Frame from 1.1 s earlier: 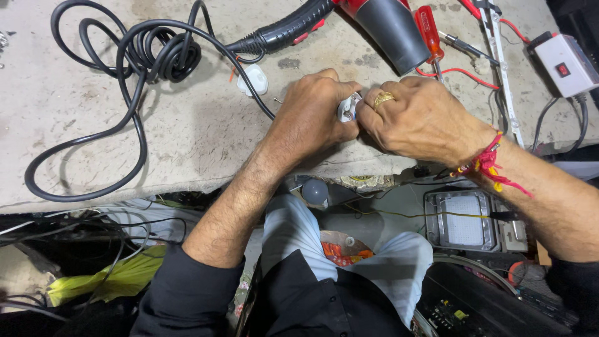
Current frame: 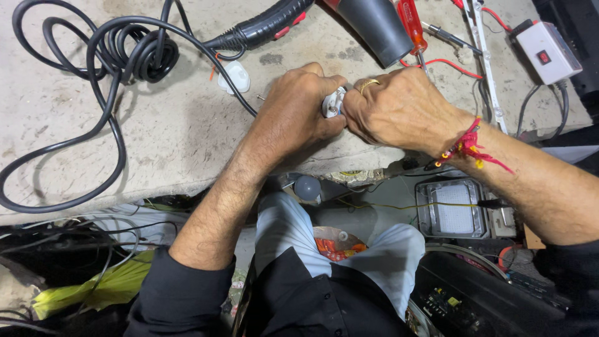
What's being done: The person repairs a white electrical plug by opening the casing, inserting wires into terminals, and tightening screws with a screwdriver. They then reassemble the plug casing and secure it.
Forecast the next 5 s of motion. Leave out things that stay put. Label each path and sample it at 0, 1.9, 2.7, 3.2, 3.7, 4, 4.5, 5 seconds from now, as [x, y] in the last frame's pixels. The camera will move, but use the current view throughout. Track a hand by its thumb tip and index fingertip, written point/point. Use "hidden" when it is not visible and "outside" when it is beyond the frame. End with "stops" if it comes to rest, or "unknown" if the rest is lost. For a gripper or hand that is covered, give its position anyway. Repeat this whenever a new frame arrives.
red-handled screwdriver: [417, 47] [514, 47] [383, 257] [384, 209] [289, 227] [283, 236] [291, 251] [312, 245]
left hand: [339, 121]/[345, 92] [339, 118]/[334, 75] [368, 270]/[367, 254] [156, 234]/[208, 249] [227, 203]/[264, 231] [201, 182]/[228, 181] [187, 190]/[220, 211] [243, 183]/[276, 206]
right hand: [349, 113]/[368, 104] [565, 2]/[558, 5] [395, 270]/[387, 234] [387, 218]/[377, 208] [314, 237]/[301, 231] [303, 251]/[290, 230] [305, 250]/[302, 243] [320, 237]/[306, 244]

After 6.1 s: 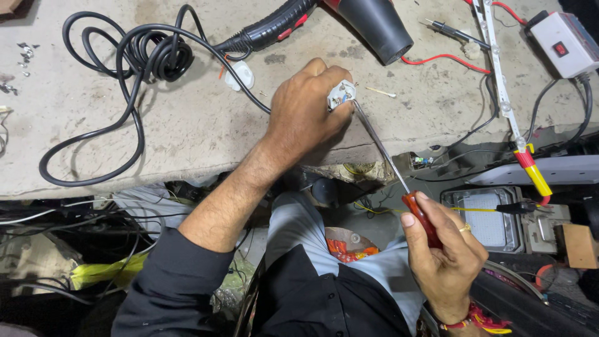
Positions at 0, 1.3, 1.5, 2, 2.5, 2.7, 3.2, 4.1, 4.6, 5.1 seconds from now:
white electrical plug: [342, 95] [349, 96] [349, 99] [350, 97] [351, 97] [353, 98] [356, 97] [345, 94] stops
red-handled screwdriver: [401, 180] [411, 170] [419, 169] [420, 170] [417, 172] [411, 168] [431, 180] [392, 185] [397, 178] [409, 179]
left hand: [348, 105]/[345, 85] [350, 103]/[345, 88] [350, 106]/[346, 91] [352, 106]/[348, 90] [352, 105]/[348, 89] [353, 106]/[350, 90] [355, 106]/[355, 88] [344, 109]/[351, 67] stops
right hand: [408, 215]/[423, 195] [432, 201]/[432, 185] [444, 191]/[433, 188] [438, 189]/[435, 183] [429, 196]/[425, 182] [428, 206]/[430, 176] [456, 190]/[432, 179] [413, 215]/[403, 190] [420, 208]/[407, 182] [431, 209]/[417, 184]

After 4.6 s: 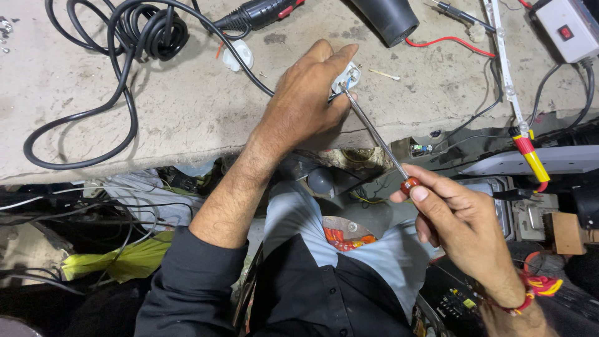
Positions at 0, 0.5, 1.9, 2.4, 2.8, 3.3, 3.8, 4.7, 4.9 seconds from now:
white electrical plug: [346, 79] [349, 79] [348, 73] [343, 83] [351, 77] [357, 73] [358, 73] [363, 67] [369, 67]
red-handled screwdriver: [397, 165] [409, 166] [469, 83] [455, 82] [445, 53] stops
black power cord: [131, 54] [133, 52] [136, 48] [135, 58] [136, 65] [135, 74] [132, 79] stops
left hand: [346, 95]/[352, 45] [345, 96]/[352, 49] [347, 89]/[340, 30] [334, 96]/[340, 68] [343, 97]/[327, 69] [347, 82]/[333, 86] [343, 78]/[335, 80] [349, 74]/[340, 69] [355, 72]/[346, 69]
right hand: [420, 194]/[407, 169] [432, 196]/[417, 171] [456, 104]/[482, 104] [410, 24]/[417, 20] [362, 65]/[361, 60] [366, 69]/[378, 61] [370, 67]/[365, 56] [373, 66]/[368, 54] [374, 63]/[369, 56]

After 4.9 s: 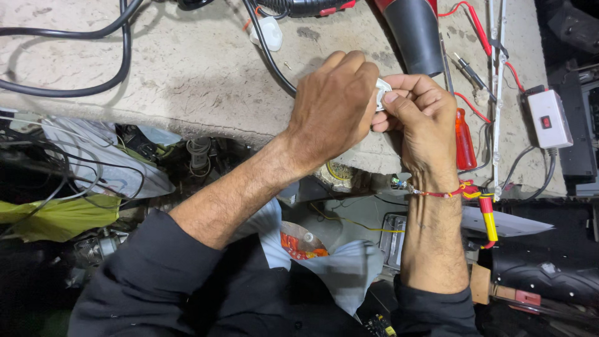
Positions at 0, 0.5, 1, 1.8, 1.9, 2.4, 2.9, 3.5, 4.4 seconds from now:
white electrical plug: [381, 95] [376, 96] [376, 95] [370, 98] [370, 97] [368, 96] [361, 87] [359, 89] [368, 92]
red-handled screwdriver: [455, 105] [455, 105] [455, 105] [455, 105] [455, 105] [455, 105] [450, 108] [408, 185] [433, 185]
black power cord: [131, 17] [134, 12] [133, 9] [136, 3] [133, 1] [137, 1] outside outside outside
left hand: [368, 94]/[361, 89] [366, 94]/[359, 85] [364, 95]/[359, 87] [359, 99]/[360, 95] [361, 94]/[358, 92] [366, 101]/[371, 65] [358, 92]/[363, 77] [358, 94]/[359, 76] [362, 99]/[364, 85]
right hand: [386, 92]/[382, 84] [382, 95]/[380, 87] [380, 98]/[380, 88] [377, 98]/[378, 87] [378, 98]/[378, 87] [376, 97]/[375, 85] [443, 125]/[464, 130] [407, 216]/[423, 206] [449, 224]/[443, 202]

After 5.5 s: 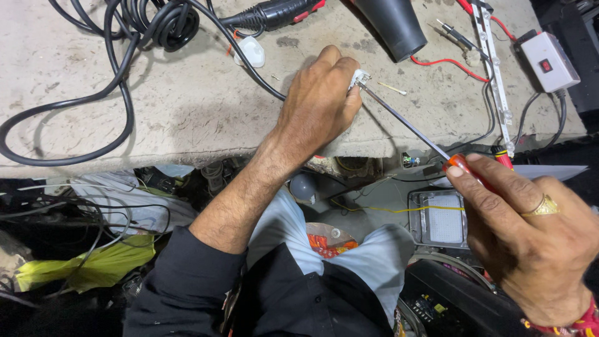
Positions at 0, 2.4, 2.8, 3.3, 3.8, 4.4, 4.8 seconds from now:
white electrical plug: [358, 80] [370, 75] [348, 82] [353, 86] [352, 86] stops
red-handled screwdriver: [444, 154] hidden [443, 144] [449, 82] stops
black power cord: [133, 47] [157, 45] [135, 41] [130, 43] stops
left hand: [354, 89]/[351, 74] [361, 85]/[358, 70] [348, 87]/[347, 70] [336, 105]/[327, 57] [329, 99]/[326, 88] [336, 93]/[343, 67] [336, 88]/[340, 65]

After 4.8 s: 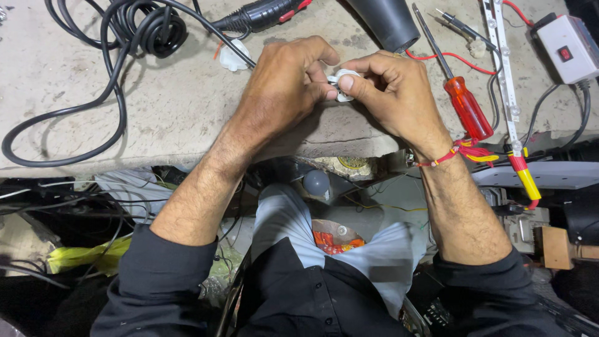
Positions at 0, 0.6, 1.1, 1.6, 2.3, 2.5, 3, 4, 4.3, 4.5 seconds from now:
white electrical plug: [344, 84] [340, 84] [347, 86] [346, 84] [343, 82] [346, 78] [354, 79] [319, 49] [310, 45] [312, 45]
black power cord: [126, 51] [127, 50] [127, 53] [127, 53] [126, 52] [124, 52] [129, 49] [131, 49] [137, 50] [138, 51]
left hand: [331, 86]/[334, 62] [331, 84]/[331, 67] [335, 89]/[332, 77] [327, 92]/[323, 87] [322, 96]/[329, 82] [329, 98]/[341, 75] [337, 85]/[345, 64] [315, 57]/[309, 44] [312, 56]/[304, 46] [311, 57]/[304, 50]
right hand: [343, 82]/[343, 71] [348, 79]/[340, 70] [350, 85]/[344, 75] [350, 79]/[343, 74] [343, 79]/[340, 75] [348, 70]/[340, 66] [357, 56]/[347, 59] [354, 55]/[364, 55] [322, 51]/[327, 43] [323, 47]/[324, 41]

